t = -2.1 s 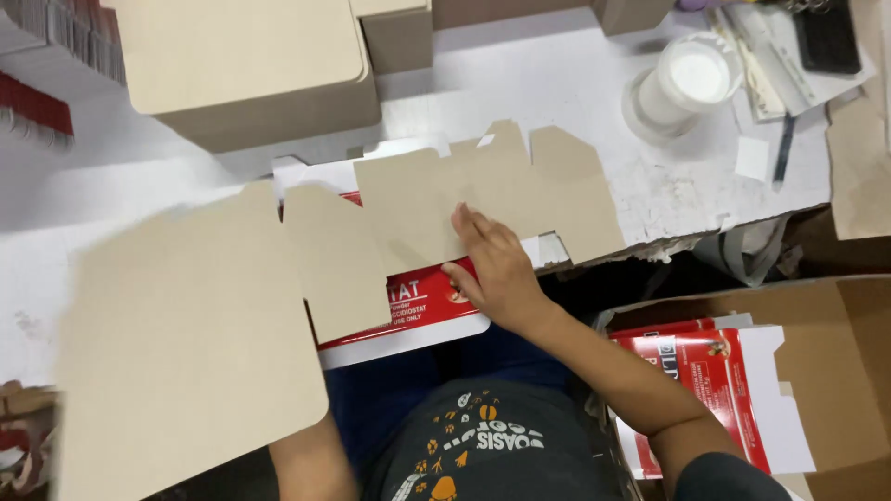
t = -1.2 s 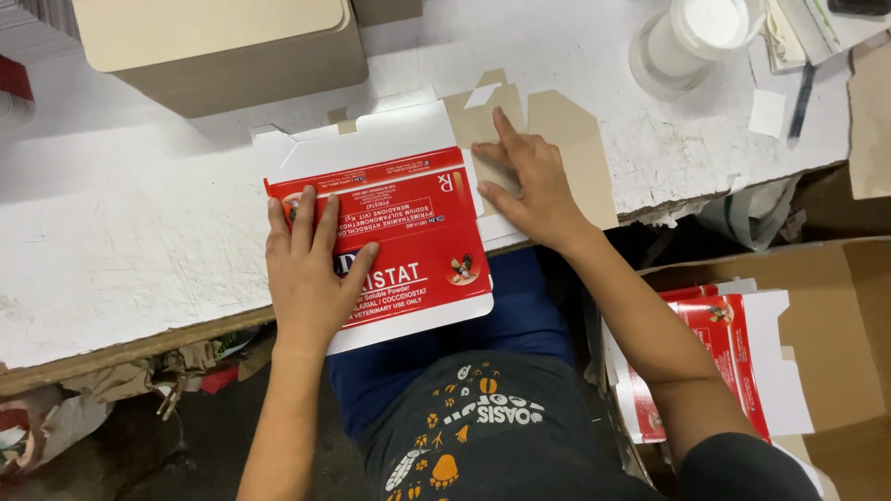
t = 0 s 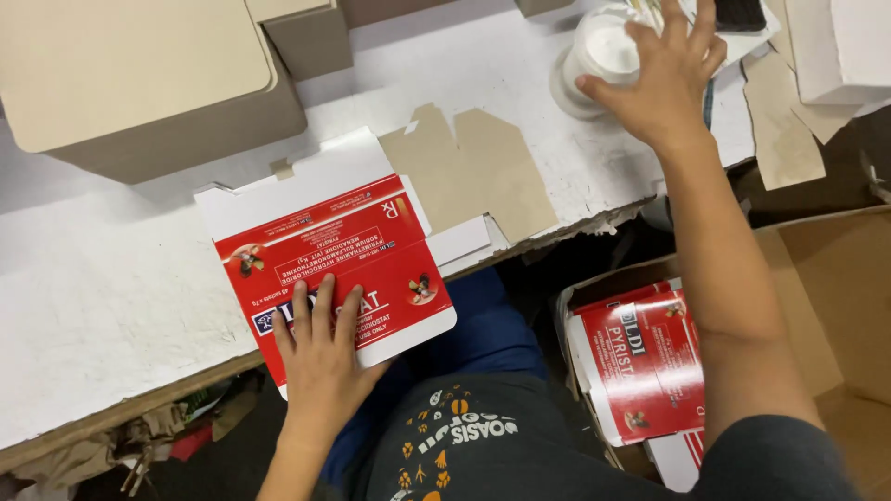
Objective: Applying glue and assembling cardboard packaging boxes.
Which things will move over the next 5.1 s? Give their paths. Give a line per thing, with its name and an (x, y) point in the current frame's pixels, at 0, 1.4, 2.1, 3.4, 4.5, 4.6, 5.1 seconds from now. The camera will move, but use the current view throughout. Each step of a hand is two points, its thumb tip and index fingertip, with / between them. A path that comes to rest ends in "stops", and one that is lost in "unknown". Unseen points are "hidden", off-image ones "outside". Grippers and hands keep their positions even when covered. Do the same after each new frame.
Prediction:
red and white printed carton blank: (369, 250) (369, 250) (369, 250) (353, 249) (342, 253) stops
red and white printed carton blank: (153, 58) (153, 58) (153, 58) (153, 58) (153, 58) outside outside
left hand: (399, 363)/(355, 288) (409, 354)/(363, 283) (410, 352)/(365, 283) (338, 278)/(274, 243) (437, 230)/(410, 184) stops
right hand: (586, 83)/(639, 17) (453, 188)/(427, 167) (449, 200)/(426, 191) (440, 207)/(432, 153) (289, 90)/(211, 36) (278, 80)/(205, 41) (264, 63)/(188, 21)

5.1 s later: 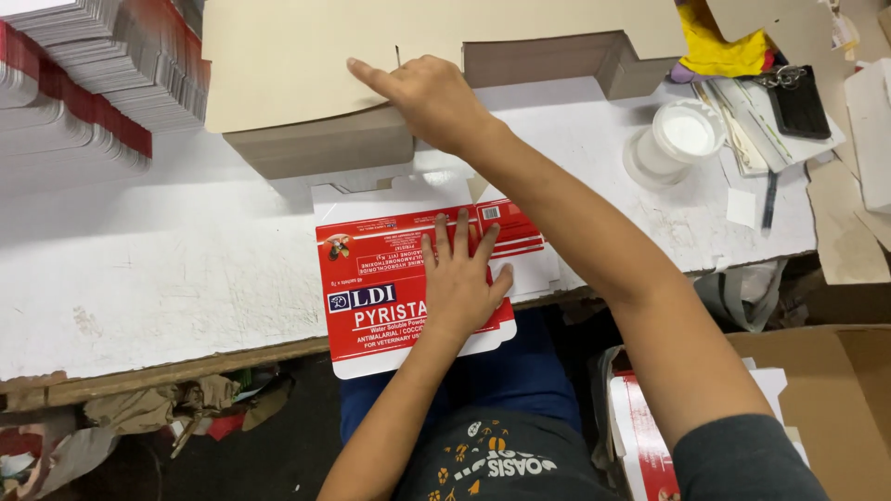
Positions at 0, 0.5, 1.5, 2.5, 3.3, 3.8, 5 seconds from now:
red and white printed carton blank: (390, 39) (391, 226) (412, 238) (452, 266) (456, 279) (443, 272) (454, 270)
left hand: (507, 267)/(492, 224) (508, 274)/(488, 241) (392, 271)/(376, 235) (399, 82)/(339, 38) (428, 256)/(384, 216) (372, 85)/(310, 32) (426, 262)/(379, 218)
right hand: (397, 103)/(354, 63) (424, 333)/(384, 307) (493, 232)/(504, 186) (517, 40)/outside (489, 244)/(502, 193) (502, 60)/outside (483, 237)/(496, 186)

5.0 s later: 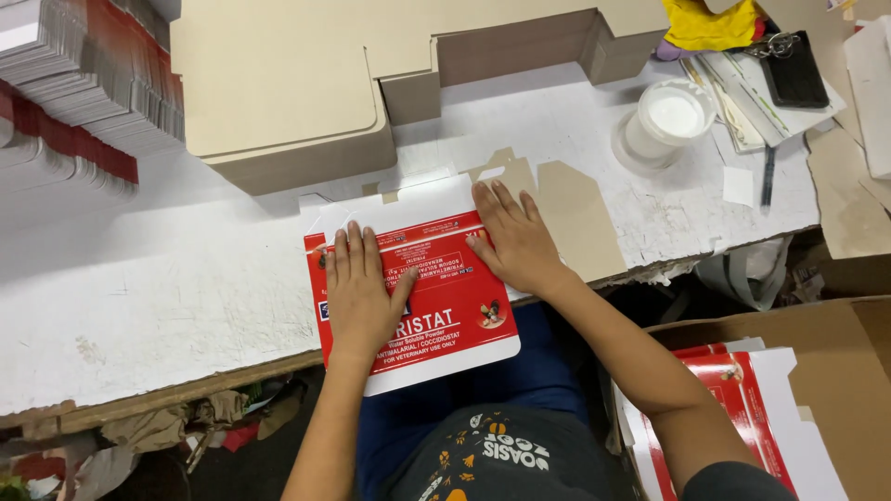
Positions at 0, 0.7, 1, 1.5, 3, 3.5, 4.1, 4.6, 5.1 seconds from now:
left hand: (415, 271)/(364, 230) (356, 95)/(305, 57) (354, 92)/(300, 55) (419, 308)/(382, 265) (456, 382)/(422, 305) (459, 381)/(422, 304) (459, 382)/(422, 305) (459, 379)/(423, 305) (406, 307)/(356, 258)
right hand: (471, 240)/(480, 188) (473, 244)/(483, 190) (472, 242)/(481, 190) (472, 241)/(485, 187) (648, 150)/(696, 117) (570, 210)/(550, 195) (512, 222)/(494, 214) (521, 244)/(500, 235) (604, 203)/(617, 154)

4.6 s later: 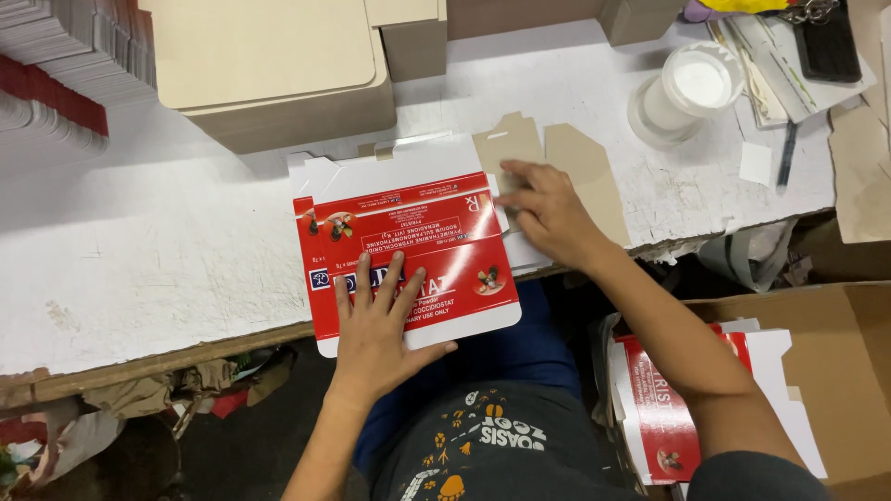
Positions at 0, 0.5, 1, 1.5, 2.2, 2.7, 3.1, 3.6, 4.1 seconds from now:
red and white printed carton blank: (439, 237) (429, 239) (415, 235) (419, 236) (424, 236) (421, 233) (416, 231) (447, 260) (447, 260)
left hand: (454, 350)/(419, 274) (401, 276)/(349, 222) (391, 271)/(340, 222) (393, 271)/(342, 218) (500, 245)/(477, 191) (496, 246)/(493, 188) (490, 241)/(475, 185) stops
right hand: (521, 214)/(501, 205) (609, 175)/(626, 124) (509, 210)/(515, 155) (510, 208)/(517, 154) (494, 168)/(539, 107) (497, 165)/(529, 105) (497, 145)/(526, 83) (420, 37)/outside unknown

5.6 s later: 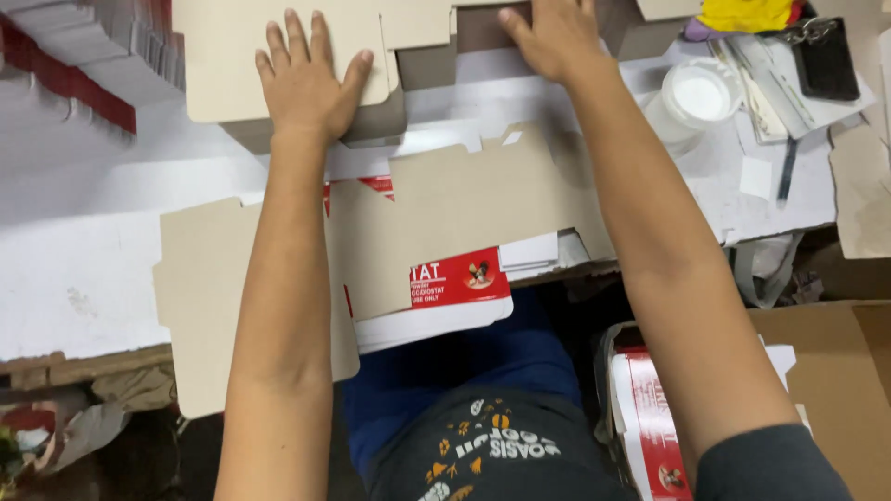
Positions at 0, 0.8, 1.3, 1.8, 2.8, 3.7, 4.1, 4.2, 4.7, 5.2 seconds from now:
red and white printed carton blank: (383, 250) (389, 252) (391, 251) (378, 253) (447, 249) stops
left hand: (364, 62)/(311, 19) (431, 257)/(388, 209) (426, 257)/(387, 214) (237, 378)/(202, 378) (404, 280)/(365, 233) (453, 369)/(420, 281) (456, 357)/(426, 283) stops
right hand: (501, 23)/outside (494, 218)/(515, 163) (494, 218)/(517, 162) (491, 216)/(517, 158) (514, 206)/(542, 142) (649, 148)/(695, 108) (653, 145)/(688, 108) (659, 141)/(695, 109) (607, 182)/(596, 166) (526, 202)/(512, 193)

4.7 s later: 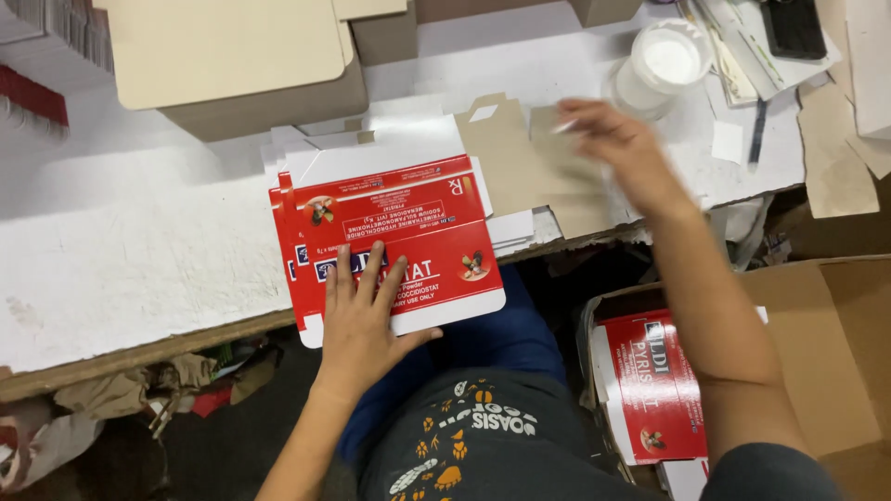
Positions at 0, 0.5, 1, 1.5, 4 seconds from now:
red and white printed carton blank: (425, 223) (425, 223) (425, 223) (419, 226) (405, 227)
red and white printed carton blank: (244, 45) (244, 45) (244, 45) (244, 45) (193, 13)
left hand: (437, 334)/(398, 261) (438, 337)/(399, 264) (438, 336)/(399, 263) (378, 271)/(325, 220) (498, 235)/(480, 186)
right hand: (580, 148)/(568, 132) (499, 174)/(484, 166) (501, 199)/(490, 193) (587, 167)/(601, 116) outside

